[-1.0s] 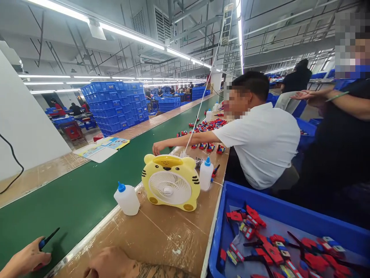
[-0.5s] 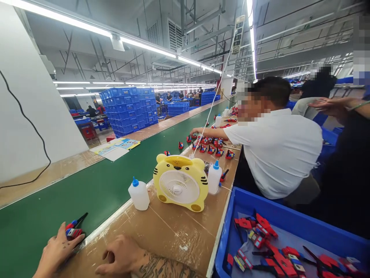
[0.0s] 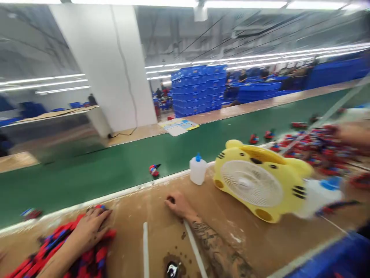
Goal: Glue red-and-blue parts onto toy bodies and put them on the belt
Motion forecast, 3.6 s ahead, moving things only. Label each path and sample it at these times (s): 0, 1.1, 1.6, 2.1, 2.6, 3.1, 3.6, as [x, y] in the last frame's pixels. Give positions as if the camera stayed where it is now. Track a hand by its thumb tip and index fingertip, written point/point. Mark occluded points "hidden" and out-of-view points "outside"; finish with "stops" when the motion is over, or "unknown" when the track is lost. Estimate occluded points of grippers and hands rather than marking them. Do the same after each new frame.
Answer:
red toy body with printed face: [32, 214] [32, 214] [41, 213] [106, 199] [188, 230] [194, 230] [195, 231]
red-and-blue part with black antenna: [101, 209] hidden hidden hidden [142, 258] [159, 275] [172, 276]
left hand: [108, 226]/[111, 214] [121, 240]/[121, 244] unknown
right hand: [169, 194]/[169, 193] [70, 212]/[71, 211] [41, 215]/[43, 211] [112, 203]/[107, 192] [193, 226]/[187, 221] [196, 228]/[191, 223] [195, 230]/[192, 223]

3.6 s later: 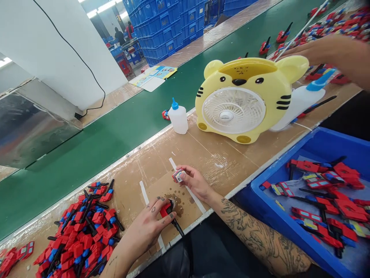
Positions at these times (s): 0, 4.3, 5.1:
red toy body with printed face: [179, 176] [148, 122] [148, 122]
red-and-blue part with black antenna: [167, 210] [152, 119] [152, 119]
right hand: [180, 175]/[178, 170] [158, 166]/[157, 162] [158, 166]/[157, 162]

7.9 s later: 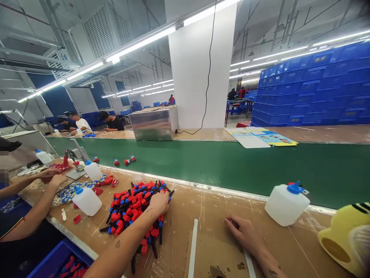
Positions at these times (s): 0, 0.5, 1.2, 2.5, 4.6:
red toy body with printed face: [133, 159] [133, 159] [133, 159] [133, 159] [170, 179]
red-and-blue part with black antenna: [169, 196] [194, 201] [209, 218] [207, 214] [200, 209]
left hand: [170, 203]/[168, 197] [197, 209]/[198, 203] [209, 225]/[212, 216] [210, 219]/[210, 212] [204, 206]/[206, 206]
right hand: [224, 218]/[224, 224] [224, 221]/[224, 226] [224, 219]/[225, 225] [225, 221]/[224, 223] [178, 185]/[181, 177]

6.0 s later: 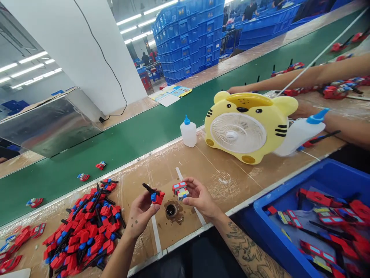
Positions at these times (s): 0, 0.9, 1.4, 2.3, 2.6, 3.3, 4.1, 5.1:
red toy body with printed face: [180, 189] [147, 153] [158, 142] [173, 126] stops
red-and-blue part with black antenna: [156, 197] [142, 149] [155, 139] [174, 124] stops
red toy body with printed face: [101, 165] [101, 165] [101, 165] [129, 166] [157, 174] [179, 188] [187, 190] [156, 185]
red-and-blue part with black antenna: [109, 184] [109, 184] [109, 184] hidden hidden [137, 191] [168, 213] [147, 178]
left hand: [158, 204]/[156, 190] [154, 151]/[147, 145] unknown
right hand: [182, 202]/[183, 182] [152, 167]/[152, 151] [130, 150]/[130, 148] [134, 171]/[130, 160] [158, 183]/[157, 166] [183, 191]/[180, 183] [189, 194]/[187, 181] [160, 188]/[153, 174]

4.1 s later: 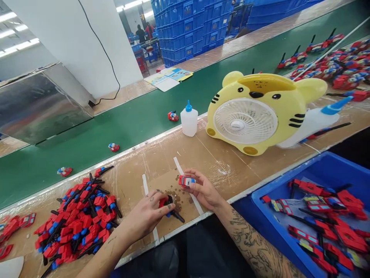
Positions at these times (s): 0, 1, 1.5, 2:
red toy body with printed face: [187, 181] [153, 177] [152, 146] [152, 127]
red-and-blue part with black antenna: [166, 205] [144, 169] [151, 121] [150, 123]
red toy body with printed face: [114, 147] [114, 147] [114, 147] [125, 142]
left hand: [161, 209]/[175, 205] [161, 177]/[148, 161] [160, 120]/[158, 120] [142, 143]/[141, 142]
right hand: [189, 186]/[187, 173] [158, 180]/[151, 166] [163, 151]/[165, 137] [127, 139]/[123, 134]

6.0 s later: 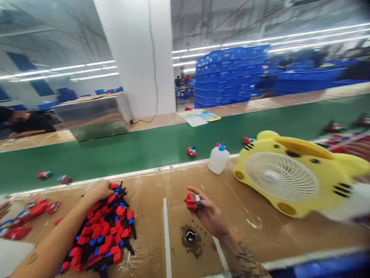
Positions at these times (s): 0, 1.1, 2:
red toy body with printed face: [194, 202] [224, 222] [223, 219]
red-and-blue part with black antenna: [114, 187] [166, 223] [189, 227]
left hand: [114, 190]/[112, 191] [168, 226]/[166, 217] [187, 232]/[193, 223]
right hand: [200, 200]/[189, 189] [217, 238]/[213, 211] [216, 239]/[213, 211]

